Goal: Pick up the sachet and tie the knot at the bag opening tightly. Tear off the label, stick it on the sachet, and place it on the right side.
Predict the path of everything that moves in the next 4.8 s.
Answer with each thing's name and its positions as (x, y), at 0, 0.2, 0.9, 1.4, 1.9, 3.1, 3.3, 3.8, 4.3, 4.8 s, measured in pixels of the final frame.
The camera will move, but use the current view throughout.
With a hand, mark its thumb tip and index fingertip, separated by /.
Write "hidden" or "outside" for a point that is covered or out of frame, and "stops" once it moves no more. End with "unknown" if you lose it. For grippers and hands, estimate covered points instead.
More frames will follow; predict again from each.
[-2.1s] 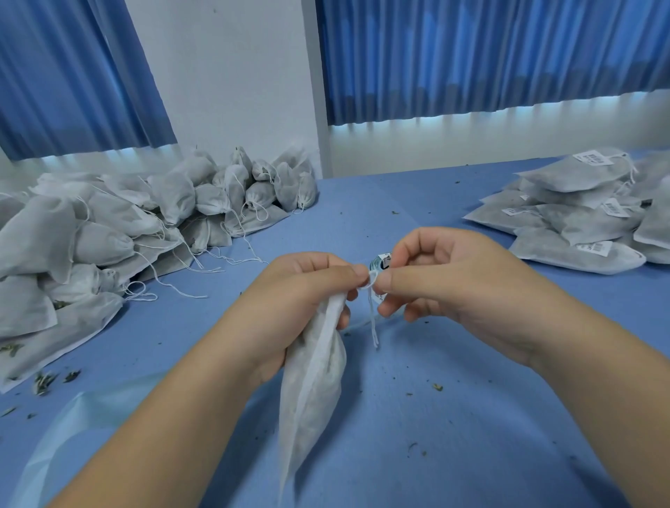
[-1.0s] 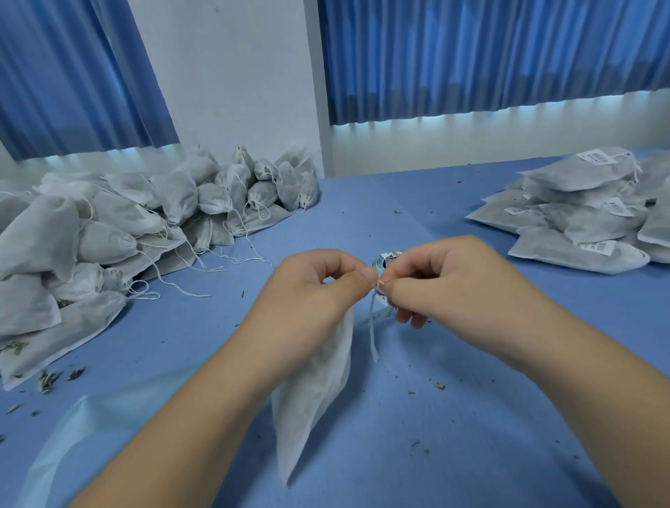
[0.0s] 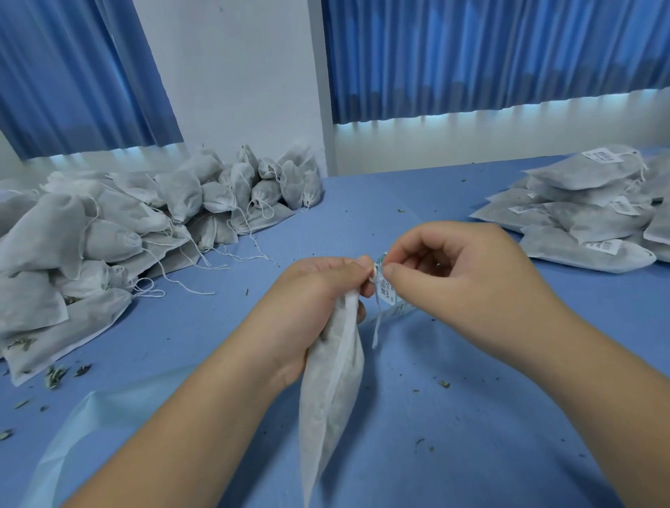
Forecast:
white drawstring sachet: (331, 382) (333, 383) (328, 386) (321, 376) (323, 381) (381, 335) (372, 328) (297, 295) (308, 365) (284, 343)
label roll with blue backing strip: (386, 287) (386, 287) (386, 287) (386, 287) (386, 287) (386, 287) (386, 287) (386, 287) (386, 287) (404, 269)
left hand: (372, 264)/(367, 298) (373, 263)/(369, 297) (387, 275)/(376, 297) (366, 264)/(363, 287) (384, 274)/(372, 296) (381, 254)/(389, 288) (372, 272)/(386, 289) (307, 264)/(314, 276) (338, 328)/(326, 344) (307, 324)/(298, 329)
right hand: (386, 271)/(386, 280) (376, 280)/(378, 292) (404, 263)/(416, 278) (432, 255)/(434, 260) (426, 246)/(469, 246) (377, 298)/(372, 300) (376, 292)/(358, 287) (386, 308)/(371, 301) (377, 311)/(384, 326) (376, 319)/(364, 317)

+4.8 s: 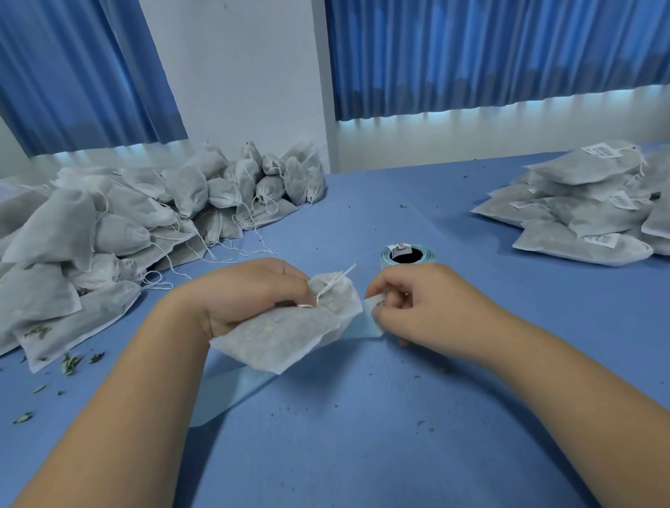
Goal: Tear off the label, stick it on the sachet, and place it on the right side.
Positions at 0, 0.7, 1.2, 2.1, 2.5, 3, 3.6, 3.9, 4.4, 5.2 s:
white drawstring sachet: (291, 330) (289, 330) (294, 313) (400, 339) (375, 335) (360, 323) (383, 313) (385, 316) (439, 289) outside
white barcode label: (375, 307) (394, 313) (406, 294) (391, 232) (372, 263) (367, 274) (388, 266) (385, 273) (438, 248) outside
label roll with blue backing strip: (406, 259) (392, 257) (405, 272) stops
left hand: (312, 312)/(304, 317) (309, 311)/(298, 312) (313, 289)/(301, 292) (393, 308)/(418, 292) (377, 301)/(399, 297) (363, 291)/(381, 295) (380, 254)/(389, 267) (381, 242)/(389, 265) (438, 243)/(440, 246) outside
right hand: (378, 309)/(367, 307) (394, 304)/(384, 289) (412, 286)/(388, 283) (400, 237)/(387, 236) (391, 259)/(371, 260) (397, 281)/(359, 280) (372, 274)/(401, 248) (377, 267)/(379, 271) (444, 207)/(417, 240) outside

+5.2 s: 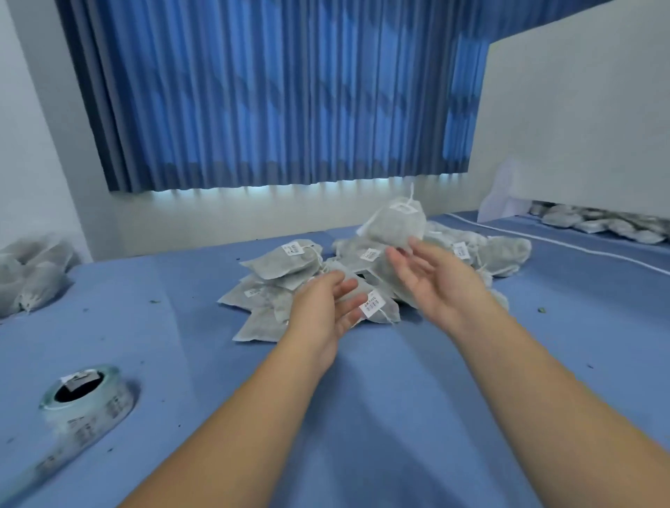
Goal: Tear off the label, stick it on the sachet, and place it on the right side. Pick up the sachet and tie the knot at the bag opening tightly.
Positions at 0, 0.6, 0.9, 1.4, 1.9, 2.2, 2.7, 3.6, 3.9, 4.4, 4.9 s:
left hand: (341, 275)/(348, 273) (88, 302)/(96, 301) outside outside outside outside outside (12, 329)/(34, 345) (42, 368)/(52, 395) outside outside
right hand: (401, 246)/(397, 247) (124, 318)/(119, 321) outside outside outside outside outside (26, 379)/(19, 366) (29, 371)/(18, 373) (29, 399)/(16, 429) (33, 376)/(37, 389)

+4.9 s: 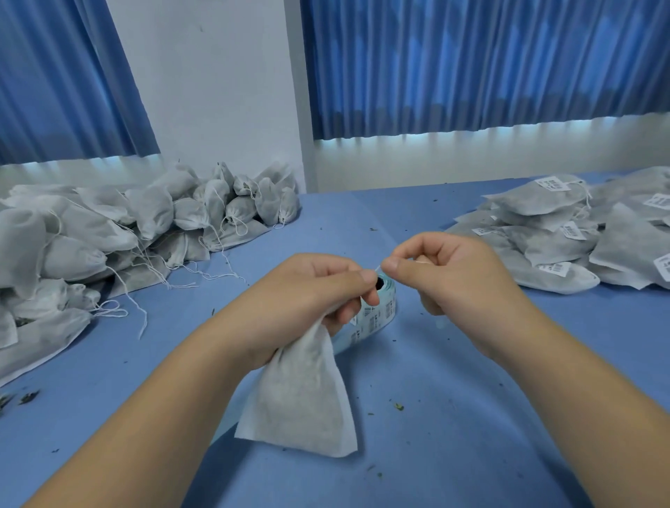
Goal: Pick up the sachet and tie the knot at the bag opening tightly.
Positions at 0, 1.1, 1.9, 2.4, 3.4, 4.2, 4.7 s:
white drawstring sachet: (301, 393) (325, 420) (300, 423) (296, 420) (306, 411) (307, 405) (311, 431)
left hand: (380, 279)/(375, 307) (362, 299)/(358, 319) (371, 319)/(367, 341) (385, 344)/(364, 333) (362, 292)/(341, 319) (359, 282)/(357, 311) (362, 297)/(354, 335)
right hand: (383, 261)/(391, 272) (376, 271)/(374, 263) (368, 325)/(351, 337) (374, 327)/(362, 337) (358, 300)/(365, 291) (360, 305)/(360, 325) (363, 314)/(358, 328)

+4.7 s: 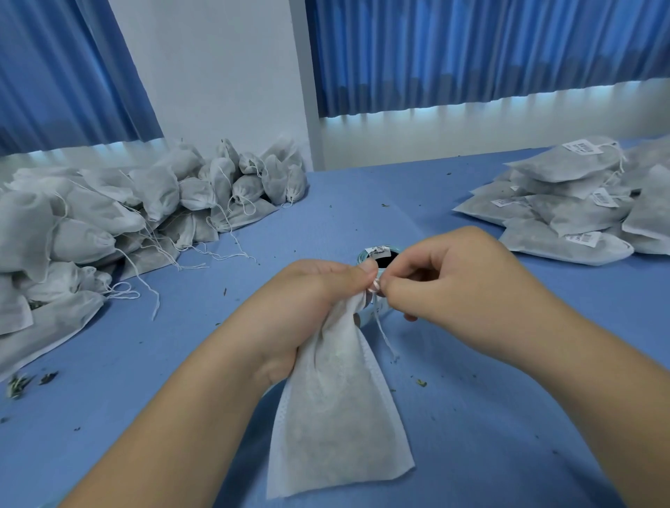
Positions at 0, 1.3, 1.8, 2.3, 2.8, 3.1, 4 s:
white drawstring sachet: (337, 408) (354, 397) (347, 393) (340, 370) (336, 374) (352, 386) (400, 325)
left hand: (383, 269)/(376, 309) (389, 263)/(388, 300) (390, 268)/(383, 301) (375, 241)/(364, 285) (376, 250)/(365, 287) (384, 258)/(376, 300) (425, 332)/(431, 311)
right hand: (384, 287)/(379, 303) (383, 281)/(392, 301) (417, 249)/(416, 258) (420, 261)/(434, 260) (417, 282)/(466, 262) (402, 242)/(459, 249) (473, 185)/(502, 200)

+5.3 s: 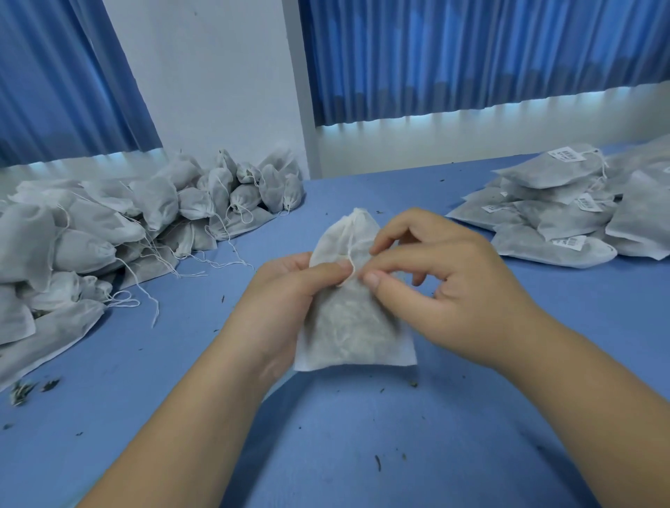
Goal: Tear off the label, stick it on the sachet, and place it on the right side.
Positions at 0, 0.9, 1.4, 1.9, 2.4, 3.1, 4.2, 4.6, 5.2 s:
white drawstring sachet: (354, 309) (313, 380) (305, 389) (291, 372) (322, 344) (362, 358) (348, 326) (378, 331) (387, 281)
white barcode label: hidden hidden hidden (371, 316) (366, 270) (368, 267) (348, 295) (359, 292) (372, 252)
left hand: (355, 271)/(360, 280) (333, 338)/(324, 345) (319, 332)/(311, 345) (302, 323)/(297, 339) (332, 295)/(327, 311) (355, 318)/(379, 313) (344, 266)/(352, 277) (367, 300)/(370, 280) (355, 234)/(368, 241)
right hand: (367, 272)/(356, 283) (362, 319)/(368, 330) (357, 314)/(352, 325) (383, 320)/(376, 293) (377, 314)/(349, 274) (381, 273)/(357, 272) (340, 302)/(359, 264) (363, 265)/(354, 282) (376, 297)/(356, 285)

